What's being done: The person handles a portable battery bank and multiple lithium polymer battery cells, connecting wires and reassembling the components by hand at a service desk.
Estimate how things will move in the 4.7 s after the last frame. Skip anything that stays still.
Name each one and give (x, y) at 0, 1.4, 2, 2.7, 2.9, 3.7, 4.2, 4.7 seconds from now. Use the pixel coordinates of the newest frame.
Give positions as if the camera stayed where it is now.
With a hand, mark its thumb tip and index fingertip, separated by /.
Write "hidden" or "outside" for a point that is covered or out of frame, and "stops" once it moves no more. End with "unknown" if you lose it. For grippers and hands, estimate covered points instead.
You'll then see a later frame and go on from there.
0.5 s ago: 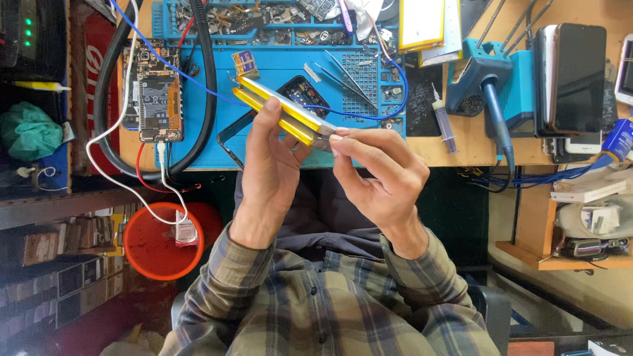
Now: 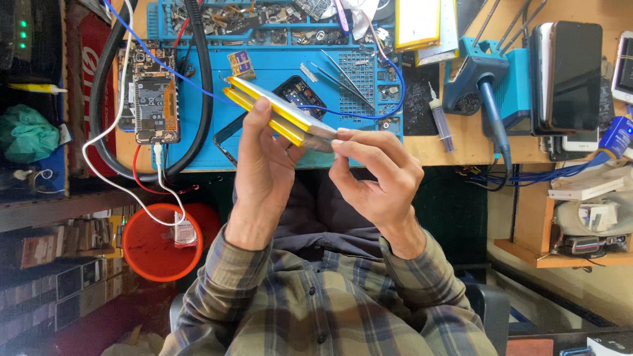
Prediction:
silver lithium polymer cell with yellow tape: (271, 120) (309, 192) (251, 205) (250, 208) (282, 216) (277, 216) (373, 36) (383, 27)
yellow-edged lithium polymer cell with wire leads: (284, 109) (346, 191) (395, 208) (381, 195) (356, 177) (394, 179) (431, 186) (389, 179)
left hand: (261, 106)/(276, 100) (320, 220)/(313, 160) (280, 246)/(265, 195) (267, 202)/(287, 164) (288, 188)/(296, 185) (280, 206)/(280, 189) (368, 16)/(369, 7) (375, 8)/outside
right hand: (340, 146)/(333, 146) (338, 211)/(332, 155) (390, 248)/(394, 196) (381, 188)/(359, 159) (357, 170)/(355, 149) (393, 152)/(379, 165) (421, 157)/(405, 178) (420, 153)/(397, 153)

